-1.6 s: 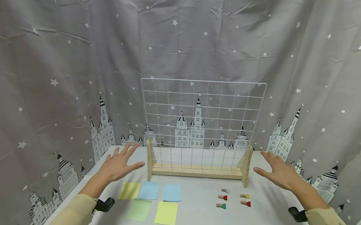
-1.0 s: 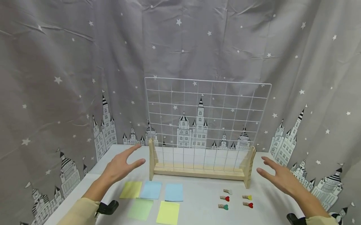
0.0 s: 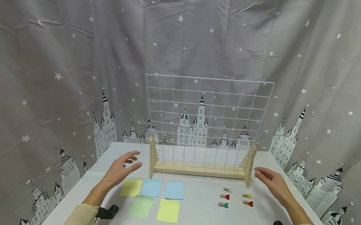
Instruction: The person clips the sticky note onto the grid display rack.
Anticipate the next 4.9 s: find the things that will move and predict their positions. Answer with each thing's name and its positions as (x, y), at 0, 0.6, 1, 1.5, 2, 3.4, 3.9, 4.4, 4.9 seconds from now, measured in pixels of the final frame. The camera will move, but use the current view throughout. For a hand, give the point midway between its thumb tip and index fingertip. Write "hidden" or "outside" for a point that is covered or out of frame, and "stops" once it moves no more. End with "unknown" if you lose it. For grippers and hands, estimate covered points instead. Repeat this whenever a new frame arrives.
yellow sticky note: (131, 187) (131, 187) (131, 187) (131, 187) (131, 187) (133, 186) (132, 186) (132, 185) (134, 180)
wooden clip with yellow heart: (248, 196) (248, 196) (248, 196) (248, 196) (248, 196) (247, 194) (248, 192) (248, 188) (251, 186)
left hand: (134, 157) (131, 165) (132, 169) (130, 174) (128, 177) (122, 178) (121, 177) (121, 176) (120, 172)
right hand: (248, 169) (245, 174) (243, 178) (243, 183) (243, 189) (241, 194) (241, 192) (242, 188) (243, 185)

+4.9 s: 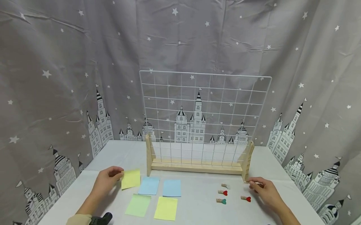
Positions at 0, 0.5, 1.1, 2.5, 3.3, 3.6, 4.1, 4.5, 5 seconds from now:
yellow sticky note: (131, 179) (132, 176) (134, 172) (148, 152) (160, 142) (164, 138) (171, 133) (175, 129) (177, 124)
wooden clip with yellow heart: (249, 182) (248, 180) (250, 176) (243, 152) (228, 143) (224, 137) (217, 130) (212, 123) (205, 114)
left hand: (117, 171) (118, 169) (120, 165) (135, 144) (146, 132) (150, 128) (158, 124) (161, 119) (164, 114)
right hand: (241, 181) (242, 181) (242, 173) (235, 149) (222, 140) (217, 136) (211, 129) (206, 122) (201, 113)

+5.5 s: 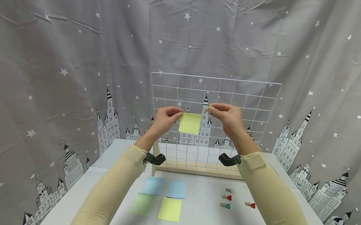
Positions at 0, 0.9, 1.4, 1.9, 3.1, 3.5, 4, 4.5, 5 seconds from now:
yellow sticky note: (190, 123) (193, 117) (194, 115) (195, 113) stops
wooden clip with yellow heart: (208, 109) (201, 101) (199, 101) (199, 100) (196, 101) stops
left hand: (177, 113) (180, 107) (181, 104) stops
right hand: (203, 107) (195, 100) (194, 99) (194, 99) (190, 99) (190, 97) stops

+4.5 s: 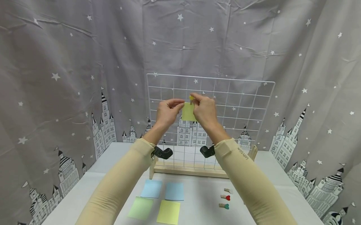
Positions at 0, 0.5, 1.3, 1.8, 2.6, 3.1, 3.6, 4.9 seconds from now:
left hand: (178, 103) (176, 103) (171, 108) (165, 113) (159, 119) (155, 125) (151, 130) (146, 143)
right hand: (185, 96) (186, 96) (200, 102) (213, 110) (222, 120) (226, 125) (228, 133) (233, 150)

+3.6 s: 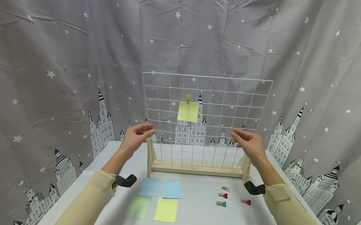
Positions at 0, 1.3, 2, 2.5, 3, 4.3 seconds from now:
left hand: (148, 128) (143, 142) (139, 151) (137, 158) (136, 165) (134, 182)
right hand: (225, 132) (231, 148) (233, 158) (234, 165) (236, 173) (241, 187)

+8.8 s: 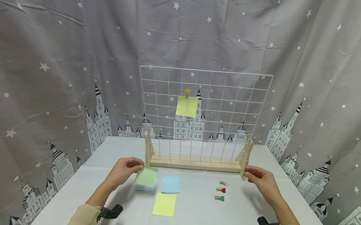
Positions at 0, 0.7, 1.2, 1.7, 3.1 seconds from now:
green sticky note: (147, 176) (156, 168) (159, 165) (166, 159) (196, 141)
wooden clip with red heart: (245, 173) (242, 163) (239, 158) (239, 152) (229, 130)
left hand: (138, 165) (146, 158) (148, 154) (154, 149) (183, 130)
right hand: (238, 169) (236, 159) (235, 155) (233, 150) (224, 128)

